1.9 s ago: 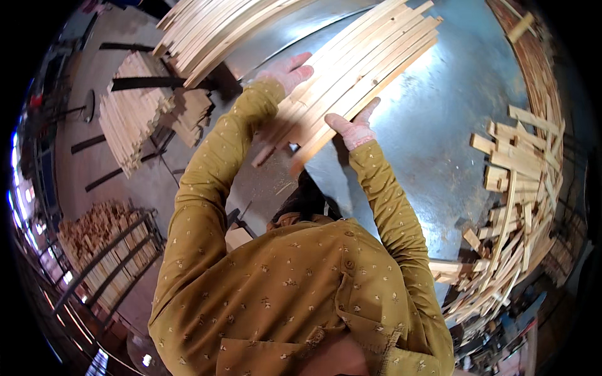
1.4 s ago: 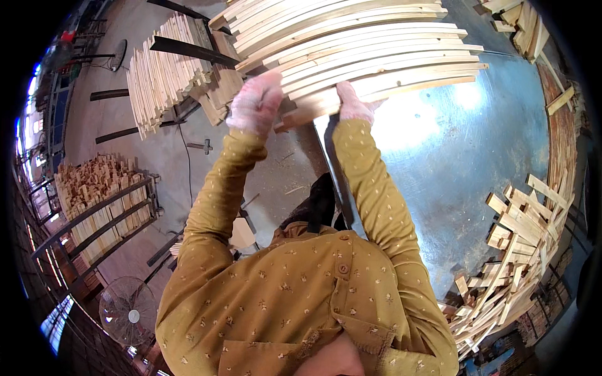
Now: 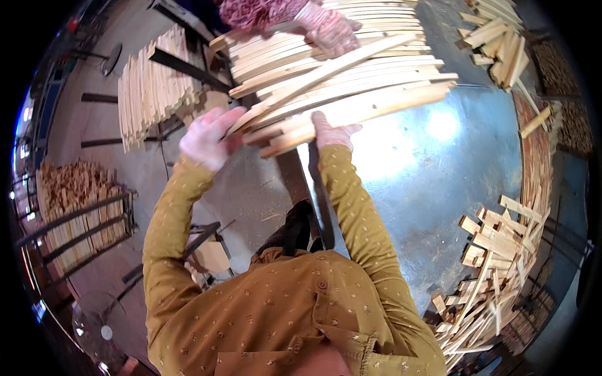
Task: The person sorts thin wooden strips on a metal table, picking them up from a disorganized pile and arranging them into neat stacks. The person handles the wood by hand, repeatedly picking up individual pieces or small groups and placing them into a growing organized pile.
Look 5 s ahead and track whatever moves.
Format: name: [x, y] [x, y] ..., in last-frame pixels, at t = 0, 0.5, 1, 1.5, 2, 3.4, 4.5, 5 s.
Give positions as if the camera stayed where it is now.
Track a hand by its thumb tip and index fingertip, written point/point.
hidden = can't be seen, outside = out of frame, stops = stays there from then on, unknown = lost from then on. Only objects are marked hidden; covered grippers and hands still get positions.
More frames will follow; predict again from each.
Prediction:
bundle of pale wooden strips: [353, 85] [351, 84] [375, 99] stops
small bunch of wooden strips: [353, 113] [358, 107] [375, 106] hidden hidden hidden hidden hidden
long thin wooden strip: [315, 77] [355, 64] [368, 73] stops
tan wooden strip: hidden hidden [471, 301] [453, 264] [427, 247] [440, 215] [457, 222] [417, 214]
pale wooden strip: hidden hidden hidden hidden [411, 332] [443, 277] [443, 277] [418, 281]
left hand: [235, 135]/[241, 111] [291, 95]/[294, 75] [312, 99]/[306, 74] [435, 297]/[438, 279] [440, 240]/[437, 237] [421, 249]/[439, 230] [453, 234]/[451, 225] [401, 240]/[400, 228]
right hand: [315, 117]/[363, 130] [315, 135]/[349, 121] [462, 270]/[472, 271] [458, 291]/[467, 274] [398, 336]/[413, 332] [403, 277]/[406, 270] [413, 265]/[408, 256] [400, 288]/[399, 278]

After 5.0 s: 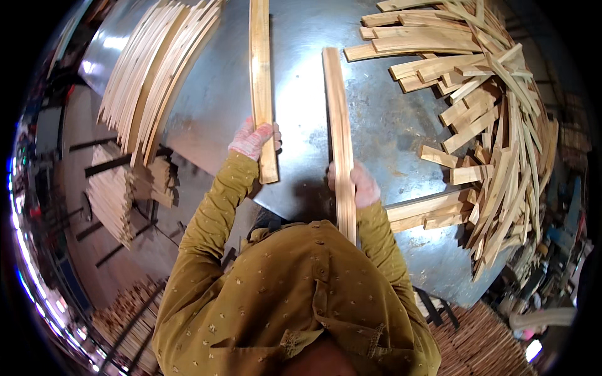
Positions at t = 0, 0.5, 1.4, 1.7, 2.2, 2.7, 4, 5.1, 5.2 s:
tan wooden strip: [262, 94] [225, 177] [368, 120] [368, 140] [362, 148] [230, 106] [242, 119] stops
pale wooden strip: [340, 146] [329, 158] hidden hidden hidden hidden hidden hidden hidden
knotted wooden strip: hidden hidden [476, 181] [479, 183] [384, 128] [231, 113] [244, 118] hidden hidden
thin wooden strip: hidden hidden hidden hidden hidden [508, 194] [311, 100] [258, 124] [258, 124]
pale wooden strip: hidden hidden hidden hidden hidden [514, 219] [360, 141] [263, 127] [263, 127]
left hand: [269, 126]/[271, 119] [253, 201]/[252, 189] [328, 79]/[330, 83] [363, 118]/[339, 90] [342, 120]/[342, 119] [242, 93]/[231, 94] [299, 164]/[286, 151] [440, 208]/[447, 168] [455, 219]/[458, 185]
right hand: [343, 173]/[337, 163] [332, 193]/[327, 185] [363, 170]/[371, 154] [479, 205]/[493, 203] [383, 137]/[384, 137] [479, 204]/[506, 200] [339, 134]/[338, 131] [506, 192]/[512, 192] [496, 192]/[499, 179]

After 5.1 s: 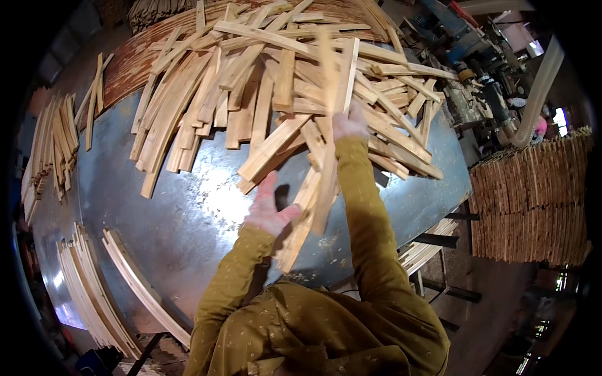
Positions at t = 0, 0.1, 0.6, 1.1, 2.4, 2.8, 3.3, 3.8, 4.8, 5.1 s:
flat wooden strip: [335, 136] [318, 144] [239, 174] [202, 225] [150, 280] [163, 298] hidden hidden hidden hidden
flat wooden strip: [327, 75] [318, 70] [317, 96] [212, 223] [152, 274] [166, 294] hidden hidden hidden hidden
knotted wooden strip: hidden hidden hidden [349, 149] [182, 243] [181, 253] [166, 283] hidden hidden hidden
reddish wooden strip: hidden hidden hidden [339, 111] [185, 232] [195, 236] [170, 277] hidden hidden hidden
pale wooden strip: hidden hidden hidden hidden hidden hidden hidden [293, 118] [177, 238] [154, 272]
long wooden strip: hidden hidden hidden hidden hidden hidden hidden hidden [285, 13] [222, 81]
wide bundle of wooden strips: hidden hidden hidden hidden [148, 282] [162, 300] [155, 286] [142, 284] stops
left hand: [296, 210]/[269, 176] [316, 200]/[298, 170] [265, 199]/[260, 186] [222, 224]/[213, 213] [164, 285]/[141, 290] [179, 257]/[182, 252] [161, 307]/[153, 312] [178, 267]/[170, 256] [197, 255]/[185, 258] [175, 284]/[156, 284]
right hand: [340, 115]/[348, 104] [319, 136]/[316, 119] [306, 155]/[320, 130] [355, 157]/[366, 140] [191, 246]/[189, 250] [175, 232]/[187, 226] [169, 280]/[171, 267] [292, 156]/[274, 128] [294, 61]/[304, 49] [244, 96]/[254, 67]

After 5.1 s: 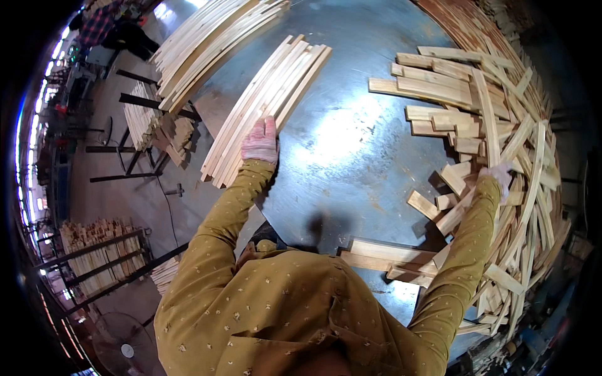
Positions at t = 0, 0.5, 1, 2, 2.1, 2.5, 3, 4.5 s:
pale wooden strip: [282, 113] [267, 123] hidden hidden hidden hidden hidden hidden
long wooden strip: [491, 136] [352, 151] [278, 112] hidden hidden hidden hidden hidden
long wooden strip: [515, 146] [401, 129] [292, 118] hidden hidden hidden hidden hidden
wide wooden strip: hidden hidden hidden [474, 269] [476, 272] [442, 235] [388, 211] [296, 141]
pale wooden strip: hidden hidden hidden hidden hidden [455, 277] [401, 195] [332, 158]
left hand: [276, 139]/[268, 118] [353, 171]/[359, 163] [270, 169]/[259, 134] [440, 272]/[444, 245] [445, 273]/[447, 251] [427, 254]/[431, 245] [395, 220]/[396, 197] [290, 162]/[283, 159]
right hand: [484, 165]/[508, 166] [377, 141]/[378, 135] [283, 147]/[290, 141] [473, 290]/[486, 298] [471, 294]/[481, 299] [442, 288]/[467, 293] [426, 236]/[452, 229] [307, 201]/[306, 194]

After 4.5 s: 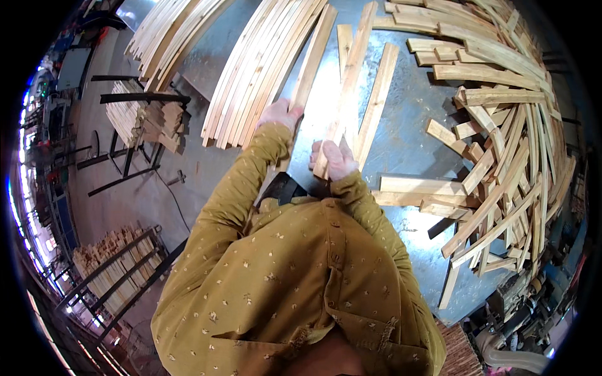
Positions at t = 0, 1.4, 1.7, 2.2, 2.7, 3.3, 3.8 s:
wide wooden strip: [303, 85] [306, 86] [302, 74] [284, 70] hidden hidden hidden
pale wooden strip: [346, 94] [318, 89] [313, 76] [295, 69] hidden hidden hidden
reddish wooden strip: [374, 108] [362, 121] [363, 117] [335, 86] [318, 87] [343, 79] hidden
wide bundle of wooden strips: [259, 70] [259, 70] [259, 70] [260, 71] [277, 78] [263, 71] [278, 72]
left hand: [300, 106]/[291, 106] [308, 139]/[295, 113] [297, 130]/[275, 105] [282, 123]/[269, 88] [263, 37]/[259, 18] [279, 16]/outside [257, 41]/[247, 26]
right hand: [328, 141]/[323, 136] [336, 127]/[359, 107] [360, 130]/[367, 114] [331, 99]/[339, 92] [320, 72]/[333, 70] [335, 27]/[342, 30] [329, 58]/[339, 60]

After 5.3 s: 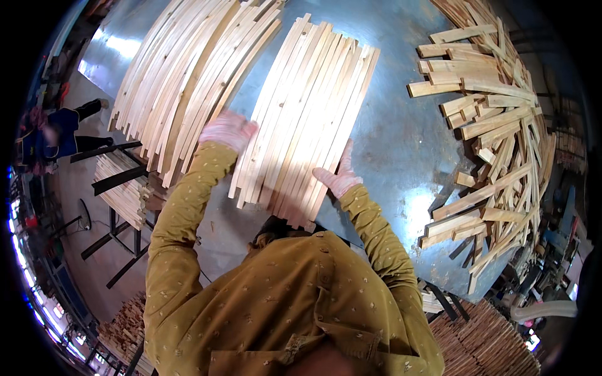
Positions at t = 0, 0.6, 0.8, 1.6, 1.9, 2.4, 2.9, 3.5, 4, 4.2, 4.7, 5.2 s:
long thin wooden strip: [193, 80] [191, 70] [169, 61] [130, 45] [130, 45] [130, 45] [130, 45] hidden hidden hidden hidden hidden
wide bundle of wooden strips: [303, 122] [267, 111] [246, 98] [178, 59] [180, 62] [187, 73] [175, 57] [180, 53] stops
yellowish wooden strip: hidden hidden hidden hidden hidden hidden hidden [474, 124] [475, 161] [452, 154] [395, 133] [366, 114]
reddish wooden strip: hidden hidden hidden hidden hidden hidden hidden hidden [476, 168] [476, 168] [447, 155] [493, 208]
left hand: [251, 119]/[231, 108] [181, 108]/[166, 105] [165, 95]/[151, 96] [161, 74]/[143, 59] [167, 85]/[155, 75] [155, 70]/[146, 56] [166, 84]/[157, 78] [160, 66]/[150, 48] [393, 148]/[387, 131] [428, 161]/[423, 170] [377, 149]/[361, 142] [435, 117]/[440, 88]
right hand: [316, 169]/[354, 142] [267, 164]/[300, 130] [244, 152]/[275, 118] outside outside outside [230, 3]/outside [320, 73]/[340, 69] [444, 172]/[465, 175] [438, 172]/[448, 162] [418, 167]/[428, 154] [445, 245]/[468, 246]

